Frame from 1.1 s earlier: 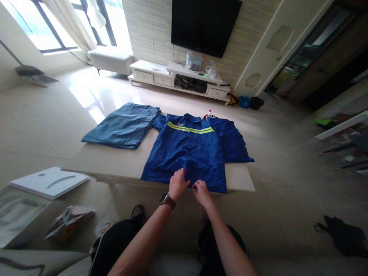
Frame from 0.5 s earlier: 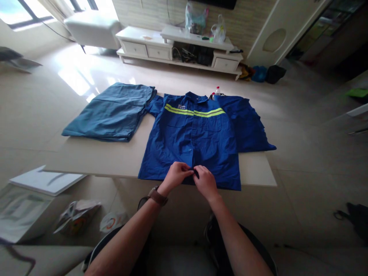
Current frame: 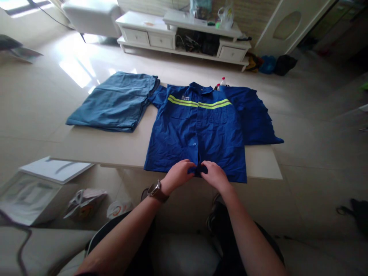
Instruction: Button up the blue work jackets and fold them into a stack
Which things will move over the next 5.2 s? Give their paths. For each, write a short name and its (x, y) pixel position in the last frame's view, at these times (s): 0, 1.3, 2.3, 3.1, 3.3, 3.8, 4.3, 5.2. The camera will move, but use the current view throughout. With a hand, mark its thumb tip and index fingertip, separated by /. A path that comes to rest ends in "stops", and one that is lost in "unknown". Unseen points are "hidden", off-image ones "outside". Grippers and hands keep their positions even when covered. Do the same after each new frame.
blue work jacket with yellow reflective stripes: (198, 130) (196, 130) (191, 138) (189, 145) (189, 146) (189, 146) (189, 150) (190, 152)
left hand: (193, 174)/(197, 167) (195, 163)/(196, 166) (186, 173)/(182, 174) (194, 163)/(187, 158) (190, 162)/(189, 163) (191, 162)/(194, 159) (197, 167)/(197, 171) (195, 169)/(202, 171)
right hand: (202, 172)/(200, 168) (200, 163)/(196, 165) (217, 159)/(216, 164) (223, 163)/(226, 169) (229, 152)/(229, 158) (205, 167)/(199, 167) (209, 161)/(203, 159) (205, 161)/(205, 165)

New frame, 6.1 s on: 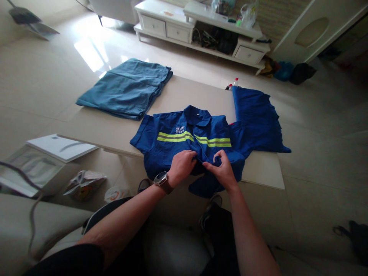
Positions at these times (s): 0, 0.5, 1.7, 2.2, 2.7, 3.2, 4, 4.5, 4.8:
blue work jacket with yellow reflective stripes: (194, 153) (194, 152) (198, 160) (199, 162) (200, 163) (201, 166) (204, 170) stops
left hand: (194, 160)/(195, 159) (197, 162)/(197, 167) (194, 163)/(197, 164) (191, 166)/(198, 165) (200, 164)/(193, 156) (195, 158)/(198, 160) (199, 166)/(199, 172) (200, 167)/(203, 171) (196, 160)/(203, 163)
right hand: (208, 160)/(213, 158) (206, 158)/(206, 161) (211, 160)/(210, 161) (217, 165)/(212, 159) (207, 159)/(207, 161) (208, 156)/(209, 157) (207, 157)/(210, 162) (206, 156)/(212, 164) (212, 157)/(215, 162)

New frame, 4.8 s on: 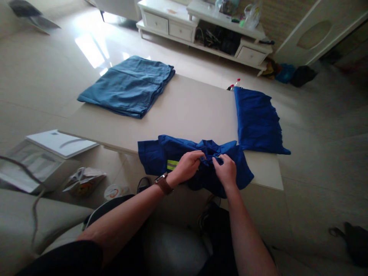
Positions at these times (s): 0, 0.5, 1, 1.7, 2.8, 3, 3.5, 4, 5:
blue work jacket with yellow reflective stripes: (204, 171) (199, 167) (198, 169) (202, 182) (204, 201) (217, 130) (204, 122) (201, 120) (206, 122)
left hand: (197, 159)/(204, 162) (177, 150)/(176, 140) (178, 148)/(176, 146) (156, 132)/(161, 134) (131, 84)/(132, 94) outside (168, 143)/(163, 136) (171, 141)/(170, 142) (188, 156)/(188, 159)
right hand: (214, 156)/(216, 162) (222, 156)/(221, 161) (229, 157)/(228, 155) (266, 179)/(263, 181) (339, 142)/(336, 150) outside (233, 164)/(236, 164) (217, 162)/(221, 167) (215, 150)/(215, 148)

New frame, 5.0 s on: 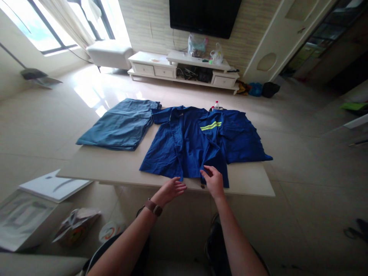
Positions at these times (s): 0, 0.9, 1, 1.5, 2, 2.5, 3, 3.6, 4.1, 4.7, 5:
left hand: (180, 179)/(181, 181) (185, 173)/(180, 173) (187, 175)/(183, 176) (193, 180)/(192, 181) (192, 181)/(191, 183) (192, 181)/(193, 184) (194, 182)/(192, 183) (191, 180)/(188, 181) (190, 176)/(183, 180) (191, 178)/(188, 182) (191, 179)/(189, 182)
right hand: (202, 170)/(202, 167) (200, 172)/(200, 174) (198, 173)/(198, 173) (196, 176)/(193, 176) (194, 177)/(192, 176) (195, 177)/(193, 178) (195, 177)/(194, 178) (193, 178)/(194, 181) (198, 173)/(198, 176) (194, 176)/(194, 175) (194, 178)/(192, 178)

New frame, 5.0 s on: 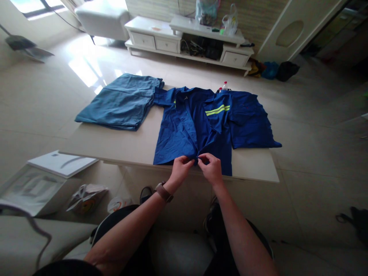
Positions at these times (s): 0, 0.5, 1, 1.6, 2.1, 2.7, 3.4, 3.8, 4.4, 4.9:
blue work jacket with yellow reflective stripes: (195, 128) (195, 128) (195, 128) (195, 128) (194, 129) (189, 140) (191, 141) stops
left hand: (196, 160)/(193, 164) (196, 161)/(195, 166) (196, 160)/(196, 165) (194, 161)/(195, 162) (188, 158)/(184, 160) (182, 184)/(182, 189) (192, 162)/(188, 159) (188, 157)/(190, 153) (180, 158)/(182, 161) (183, 156)/(180, 158)
right hand: (199, 159)/(197, 160) (197, 159)/(197, 160) (196, 158)/(198, 158) (197, 159)/(197, 159) (196, 163)/(195, 154) (202, 163)/(200, 161) (198, 167)/(204, 159) (203, 163)/(202, 158) (207, 165)/(206, 166) (201, 171)/(199, 174)

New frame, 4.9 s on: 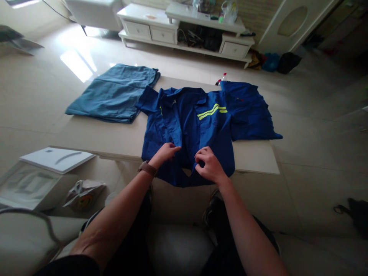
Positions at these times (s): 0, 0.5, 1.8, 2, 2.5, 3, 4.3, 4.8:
left hand: (180, 148)/(177, 151) (190, 154)/(194, 151) (191, 159)/(194, 160) (191, 159)/(195, 159) (190, 158)/(194, 153) (195, 157)/(193, 152) (189, 166)/(192, 159) (185, 171)/(189, 164)
right hand: (198, 163)/(197, 165) (197, 167)/(196, 169) (199, 157)/(195, 158) (199, 157)/(198, 156) (197, 157)/(198, 158) (197, 157)/(195, 157) (201, 160)/(194, 157) (200, 163)/(193, 164)

